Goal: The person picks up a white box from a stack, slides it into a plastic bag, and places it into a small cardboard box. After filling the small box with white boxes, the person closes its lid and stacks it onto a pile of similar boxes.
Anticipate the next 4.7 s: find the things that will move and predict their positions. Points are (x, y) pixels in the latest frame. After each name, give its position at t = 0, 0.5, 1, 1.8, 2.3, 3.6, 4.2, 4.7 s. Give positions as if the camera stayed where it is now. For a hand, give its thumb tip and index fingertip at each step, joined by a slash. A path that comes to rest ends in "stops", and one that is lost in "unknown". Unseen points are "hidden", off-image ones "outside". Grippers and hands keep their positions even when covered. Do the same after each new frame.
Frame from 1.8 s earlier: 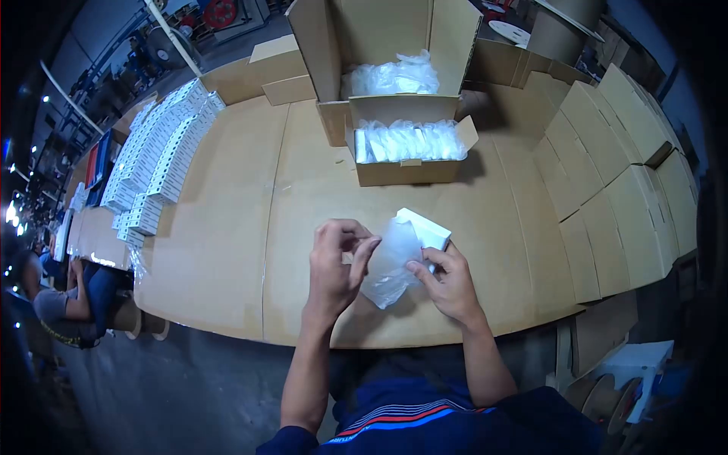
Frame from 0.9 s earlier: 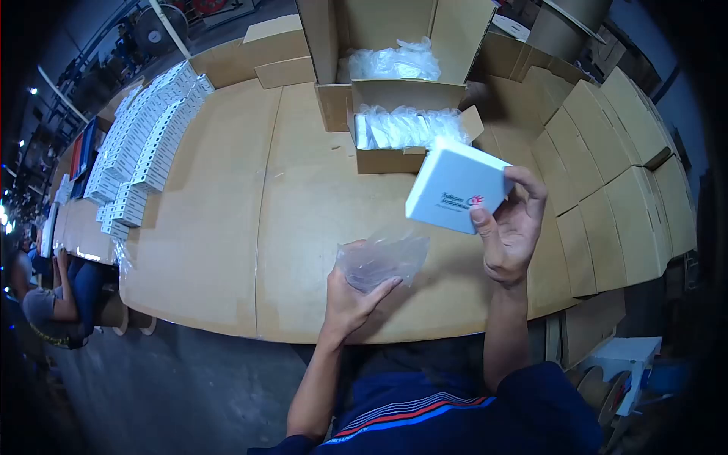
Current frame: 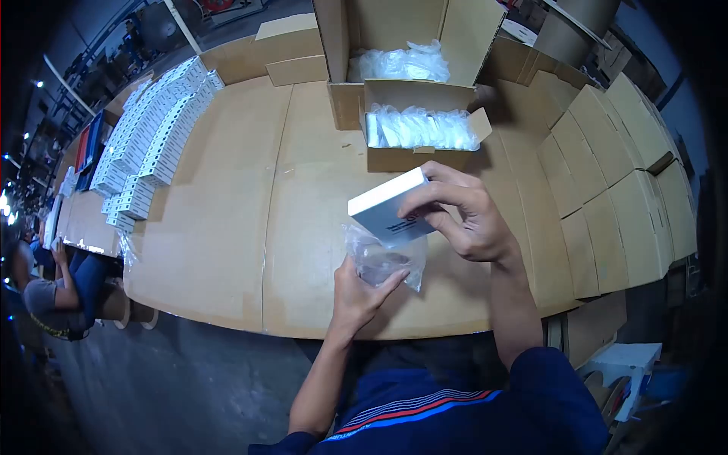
small white product box: (394, 209) (391, 211) (384, 212) (386, 239) (390, 247) (387, 253) (381, 257) (384, 250)
left hand: (405, 273)/(384, 247) (402, 272)/(379, 240) (400, 271)/(375, 238) (348, 248)/(361, 229) (348, 245)/(362, 228) (365, 243)/(378, 241) (345, 238)/(344, 217) (378, 260)/(378, 243)
right hand: (429, 217)/(410, 213) (401, 241)/(399, 213) (418, 204)/(390, 199) (424, 241)/(424, 234) (431, 246)/(432, 240) (402, 253)/(398, 238) (394, 269)/(387, 248) (403, 259)/(396, 240)

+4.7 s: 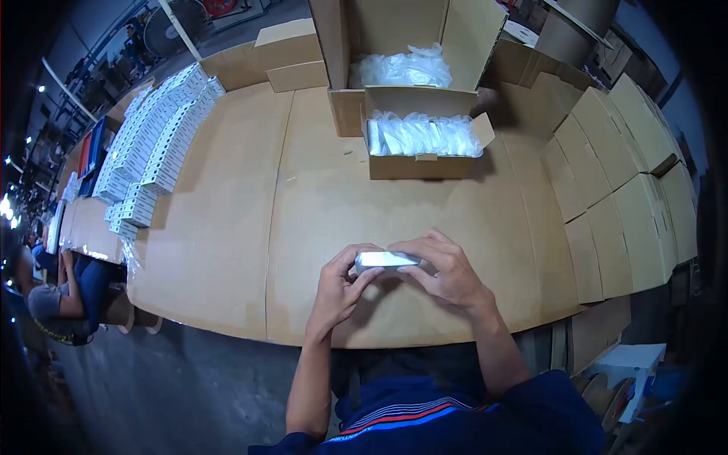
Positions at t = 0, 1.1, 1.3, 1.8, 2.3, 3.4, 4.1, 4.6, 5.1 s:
small white product box: (387, 260) (381, 117) (381, 121) (383, 124) (386, 129) hidden hidden hidden hidden
clear plastic bag: (387, 260) (381, 115) (381, 119) (383, 121) (387, 126) hidden hidden hidden hidden
small brown cardboard box with lid: (423, 142) (423, 142) (423, 142) (423, 142) (423, 142) (438, 221) (438, 225) (444, 229) (442, 234)
left hand: (381, 270)/(380, 253) (393, 168)/(368, 125) (391, 162)/(368, 126) (390, 164)/(368, 125) (394, 170)/(369, 125) (429, 252)/(376, 194) (435, 241)/(381, 194) (418, 249)/(395, 231) (407, 255)/(397, 238)
right hand: (405, 270)/(398, 251) (383, 144)/(385, 122) (382, 144)/(387, 122) (365, 152)/(382, 124) (367, 174)/(385, 133) (462, 253)/(487, 208) (441, 244)/(486, 191) (473, 252)/(491, 224) (450, 268)/(455, 259)

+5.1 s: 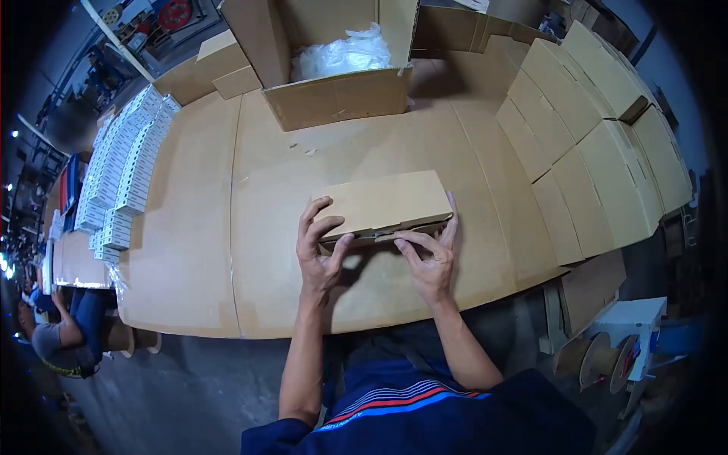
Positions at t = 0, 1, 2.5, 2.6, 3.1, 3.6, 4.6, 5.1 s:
small brown cardboard box with lid: (382, 210) (379, 202) (377, 204) (377, 203) (377, 199) (379, 200) (660, 163) (658, 160)
left hand: (350, 236)/(336, 221) (356, 236)/(364, 216) (370, 231)/(361, 233) (368, 229)/(359, 232) (368, 229)/(355, 217) (357, 225)/(315, 187) (640, 127)/(654, 109) (641, 125)/(647, 97)
right hand: (397, 244)/(399, 235) (405, 236)/(404, 226) (391, 227)/(402, 231) (391, 230)/(400, 228) (394, 231)/(408, 219) (407, 239)/(442, 176) (670, 200)/(688, 203) (669, 202)/(689, 204)

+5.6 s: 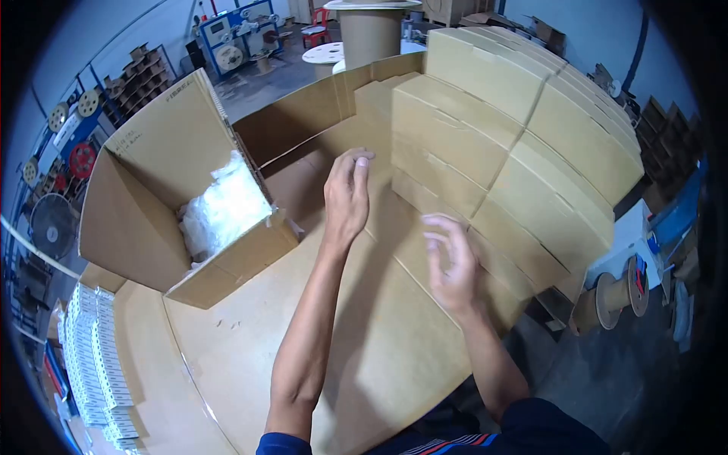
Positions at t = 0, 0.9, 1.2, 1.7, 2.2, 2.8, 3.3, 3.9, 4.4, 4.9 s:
small brown cardboard box with lid: (374, 100) (380, 113) (378, 119) (370, 116) (343, 180) (313, 333) (306, 381) (261, 309) (264, 297) (267, 292)
left hand: (367, 163)/(368, 154) (337, 112)/(355, 115) (330, 116)/(350, 119) (380, 134)/(353, 111) (345, 222)/(319, 191) (267, 362)/(253, 339) (257, 390)/(246, 382) (252, 335)/(208, 308) (250, 320)/(212, 293) (211, 332)/(232, 324)
right hand: (433, 242)/(429, 221) (400, 117)/(419, 115) (400, 125)/(409, 128) (398, 127)/(382, 118) (375, 167)/(376, 157) (353, 343)/(345, 265) (343, 384)/(333, 347) (293, 306)/(282, 268) (289, 292)/(287, 249) (311, 248)/(321, 259)

